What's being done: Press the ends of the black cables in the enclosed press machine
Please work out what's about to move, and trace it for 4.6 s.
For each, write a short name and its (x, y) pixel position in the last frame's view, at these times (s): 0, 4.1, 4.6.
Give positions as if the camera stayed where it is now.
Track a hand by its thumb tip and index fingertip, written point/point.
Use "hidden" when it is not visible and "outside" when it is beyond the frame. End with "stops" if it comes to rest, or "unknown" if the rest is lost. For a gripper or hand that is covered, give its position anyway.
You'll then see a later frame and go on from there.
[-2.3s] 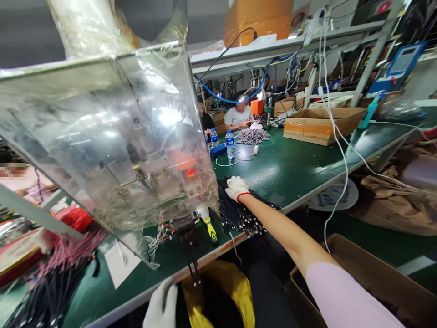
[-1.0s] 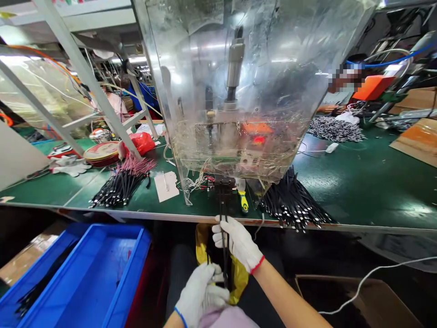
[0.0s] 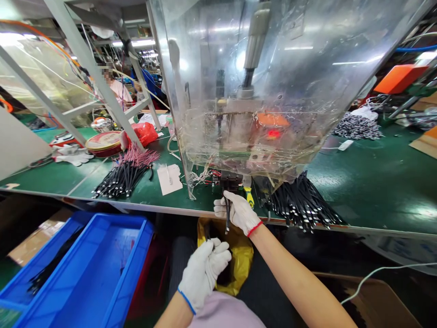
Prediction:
pair of black cables: hidden (297, 181) (232, 238)
right hand: (224, 193)/(223, 202) (319, 170)/(317, 166) (244, 219)/(238, 217)

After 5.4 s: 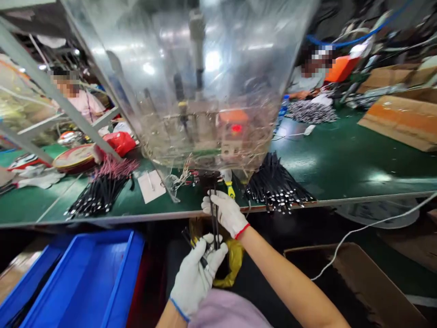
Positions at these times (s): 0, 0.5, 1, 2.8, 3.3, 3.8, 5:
bunch of black cables with pink wire ends: (198, 252) (194, 248) (186, 249) hidden hidden (195, 215) (192, 278)
pair of black cables: (214, 219) (214, 214) (209, 210) (206, 207) (206, 207) (204, 205) (207, 245)
yellow plastic bag: (217, 255) (217, 255) (217, 255) hidden (218, 242) (218, 249) (218, 249)
left hand: (205, 242)/(208, 238) (202, 237)/(207, 234) (192, 241)/(197, 238) unknown
right hand: (209, 196)/(210, 193) (205, 199)/(205, 210) (203, 191)/(202, 200) unknown

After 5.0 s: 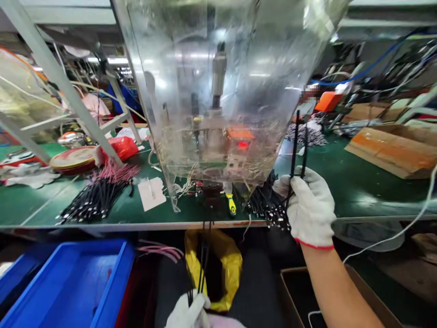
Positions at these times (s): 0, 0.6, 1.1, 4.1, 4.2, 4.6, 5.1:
bunch of black cables with pink wire ends: (189, 293) (189, 266) (185, 255) hidden (170, 269) (194, 223) (189, 241)
pair of black cables: (298, 159) (212, 229) (211, 220) (204, 218) (204, 218) (208, 213) (208, 217)
left hand: (203, 291)/(203, 303) (201, 258)/(206, 257) (195, 246)/(200, 242) unknown
right hand: (288, 175)/(292, 169) (207, 216)/(208, 213) (205, 202)/(205, 211) unknown

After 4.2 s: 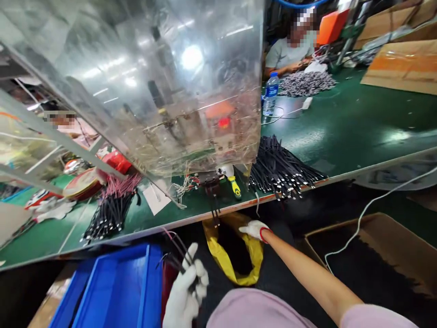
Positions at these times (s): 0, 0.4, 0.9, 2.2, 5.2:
bunch of black cables with pink wire ends: (187, 267) (200, 218) (198, 238) (203, 294) (215, 303)
yellow plastic bag: (234, 249) (230, 258) (230, 258) hidden (240, 247)
left hand: (196, 263)/(192, 247) (216, 213)/(218, 210) (221, 242)/(227, 247) (209, 314)/outside (215, 323)/(213, 322)
right hand: (240, 227)/(243, 225) (219, 204)/(219, 208) (207, 217)/(207, 221) unknown

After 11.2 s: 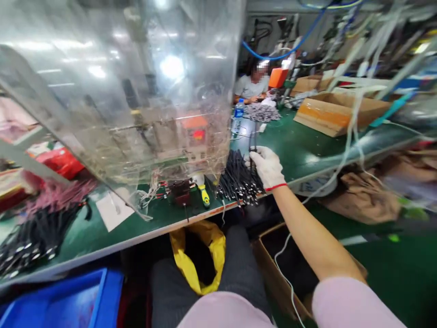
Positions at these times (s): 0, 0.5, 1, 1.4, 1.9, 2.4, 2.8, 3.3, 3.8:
pair of black cables: (253, 150) (251, 170) (231, 215) (189, 245) (182, 226) (182, 219) (182, 219) (181, 219) (184, 214)
right hand: (250, 153)/(248, 150) (251, 178)/(247, 173) (226, 213)/(224, 207) (181, 232)/(181, 229) (176, 207)/(175, 217) (176, 201)/(174, 210) (175, 201)/(174, 210) (209, 218)/(209, 222) (238, 158)/(243, 162)

